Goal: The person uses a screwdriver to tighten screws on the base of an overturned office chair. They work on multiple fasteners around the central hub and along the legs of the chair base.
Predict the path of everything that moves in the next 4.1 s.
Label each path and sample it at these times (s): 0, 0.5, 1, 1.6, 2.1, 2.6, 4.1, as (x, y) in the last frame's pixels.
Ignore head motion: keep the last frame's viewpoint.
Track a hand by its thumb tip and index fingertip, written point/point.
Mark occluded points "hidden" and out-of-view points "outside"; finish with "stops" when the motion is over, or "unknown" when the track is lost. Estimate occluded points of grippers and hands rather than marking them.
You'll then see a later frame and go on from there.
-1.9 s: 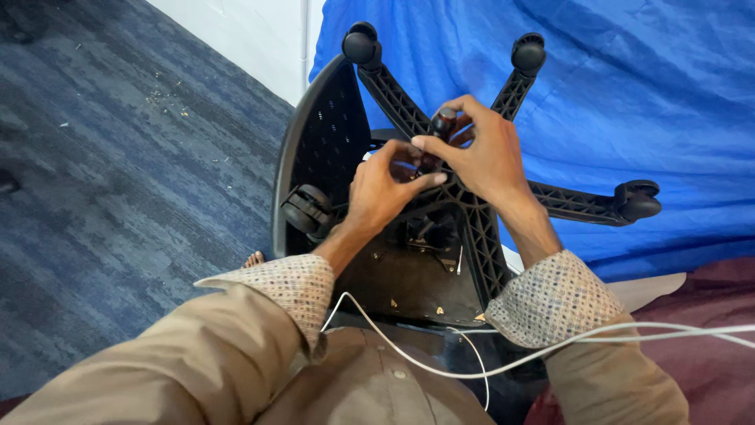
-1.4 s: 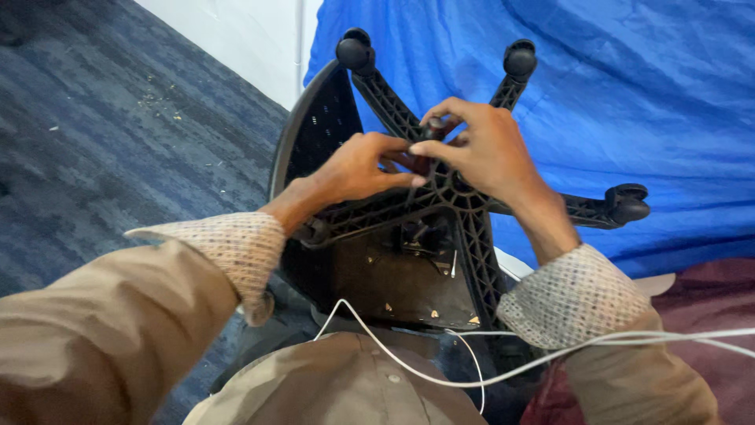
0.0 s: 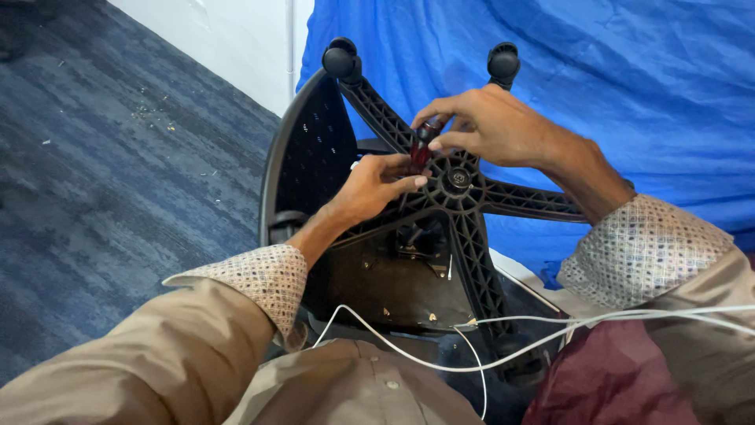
left hand: (425, 183)/(427, 162) (418, 178)/(418, 168) (419, 179)/(421, 161) (419, 180)/(419, 166) (419, 183)/(418, 170) (415, 181)/(407, 173) (424, 193)/(414, 179)
right hand: (423, 147)/(413, 122) (424, 144)/(414, 123) (413, 133)/(423, 112) (410, 143)/(404, 118) (403, 139)/(403, 114) (405, 135)/(412, 127) (408, 157)/(442, 148)

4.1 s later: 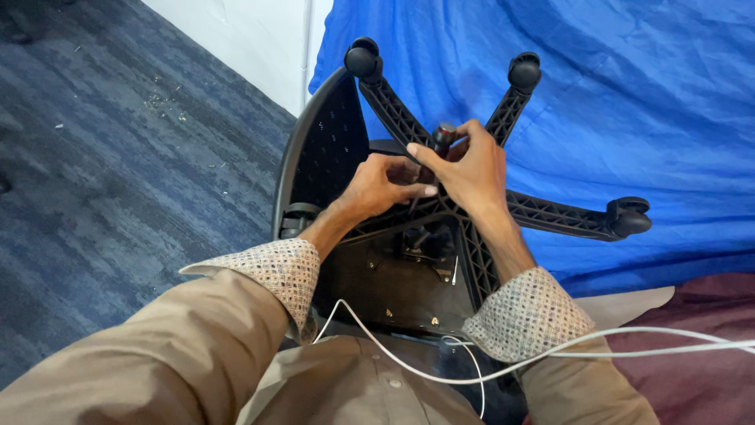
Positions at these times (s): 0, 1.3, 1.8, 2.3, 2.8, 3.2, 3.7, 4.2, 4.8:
left hand: (430, 191)/(422, 177) (425, 176)/(432, 173) (426, 175)/(433, 173) (425, 178)/(430, 160) (424, 174)/(424, 160) (420, 181)/(418, 166) stops
right hand: (418, 153)/(453, 148) (428, 134)/(431, 116) (431, 136)/(432, 115) (419, 136)/(425, 110) (418, 129)/(423, 109) (408, 135)/(433, 142) (408, 143)/(436, 142) (416, 146)/(440, 130) (406, 135)/(436, 136)

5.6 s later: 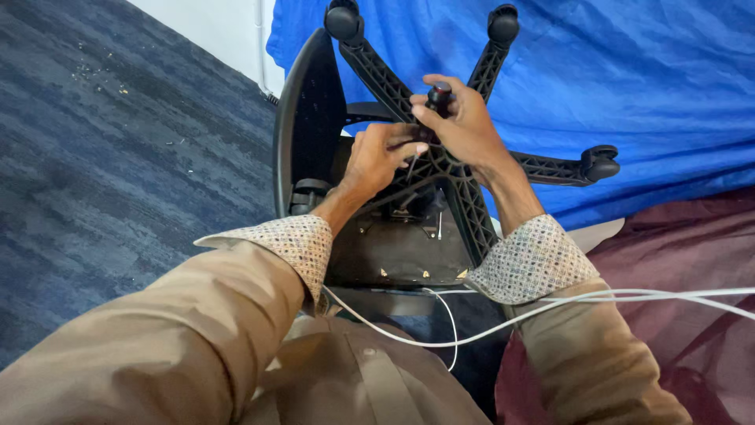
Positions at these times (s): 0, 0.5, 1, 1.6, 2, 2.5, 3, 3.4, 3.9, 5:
screwdriver with dark red and black handle: (428, 128) (429, 124) (421, 134) (422, 131) (430, 127) (427, 124) (443, 116) (441, 118) (441, 117) (444, 109)
left hand: (424, 146)/(420, 129) (426, 156)/(414, 139) (424, 158)/(409, 140) (430, 157)/(416, 142) (426, 149)/(421, 133) (422, 144)/(419, 131) (390, 167)/(375, 159) (390, 184)/(396, 164) (381, 202)/(381, 174) (381, 213)/(396, 178)
right hand: (416, 109)/(421, 84) (403, 115)/(431, 121) (412, 129)/(433, 118) (411, 123)/(438, 115) (427, 119)/(438, 93) (429, 114)/(433, 86) (428, 108)/(451, 87) (434, 105)/(450, 87) (438, 102)/(449, 87) (447, 86)/(462, 71)

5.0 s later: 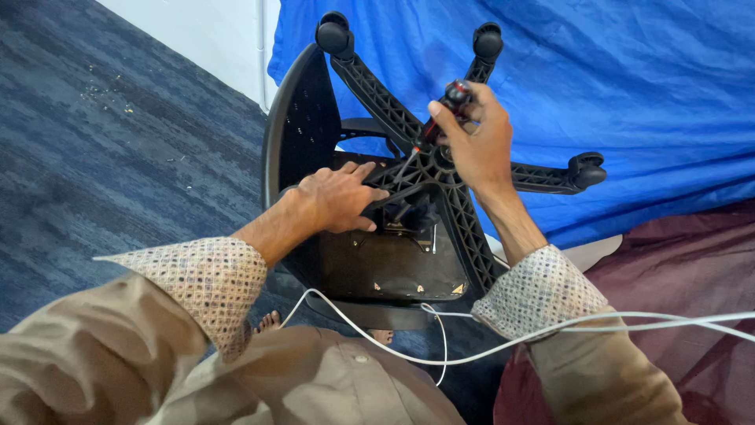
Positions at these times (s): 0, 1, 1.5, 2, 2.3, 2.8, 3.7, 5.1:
screwdriver with dark red and black handle: (432, 129) (413, 148) (412, 142) (413, 147) (405, 155) (408, 154) (420, 146) (418, 149)
left hand: (371, 233)/(386, 196) (405, 178)/(398, 156) (407, 171)/(401, 159) (408, 170)/(401, 155) (418, 181)/(387, 165) (414, 185)/(393, 167) (412, 173)/(410, 157) (416, 175)/(404, 160)
right hand: (434, 106)/(450, 91) (419, 139)/(414, 99) (415, 127)/(424, 88) (409, 128)/(416, 101) (393, 138)/(425, 118) (396, 144)/(424, 117) (420, 139)/(431, 100) (400, 136)/(424, 127)

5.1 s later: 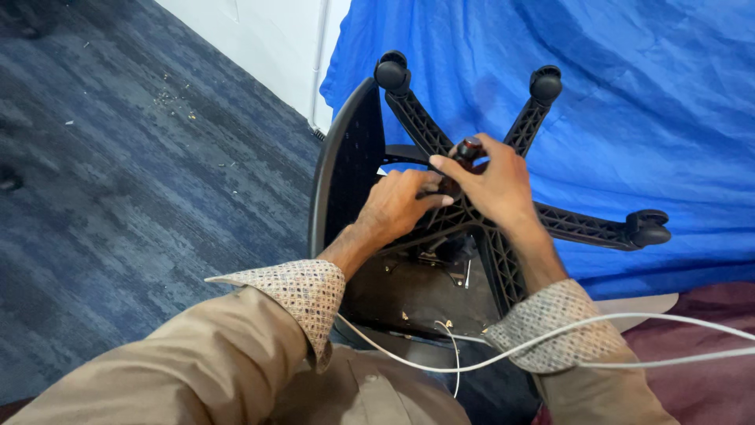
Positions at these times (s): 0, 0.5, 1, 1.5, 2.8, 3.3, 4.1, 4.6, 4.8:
screwdriver with dark red and black handle: (453, 177) (448, 180) (448, 182) (448, 181) (451, 178) (447, 177) (446, 176) (436, 176) (439, 176)
right hand: (438, 164)/(460, 157) (440, 159)/(471, 153) (436, 165)/(468, 153) (438, 167)/(467, 148) (442, 162)/(472, 151) (441, 161)/(475, 150) (438, 164)/(440, 131) (424, 162)/(449, 140) (434, 174)/(449, 136)

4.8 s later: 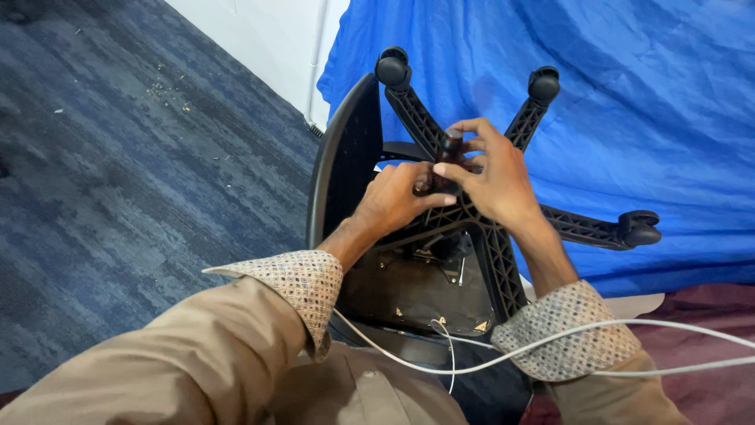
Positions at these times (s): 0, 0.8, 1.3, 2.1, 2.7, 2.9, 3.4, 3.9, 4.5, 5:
screwdriver with dark red and black handle: (441, 169) (437, 165) (437, 164) (446, 170) (445, 172) (442, 177) (441, 179) (448, 170) (478, 164) (451, 175)
left hand: (448, 201)/(432, 181) (441, 191)/(426, 173) (439, 192)/(420, 174) (441, 191)/(441, 170) (443, 200)/(437, 178) (441, 204)/(429, 182) (442, 203)/(430, 186) (424, 189)/(423, 178) (405, 226)/(398, 216) (423, 203)/(422, 186)
right hand: (437, 166)/(452, 129) (433, 152)/(463, 126) (432, 151)/(465, 126) (443, 157)/(442, 124) (440, 158)/(450, 144) (430, 158)/(465, 158) (436, 168)/(458, 154) (444, 170)/(471, 140) (476, 146)/(511, 133) (445, 159)/(483, 137)

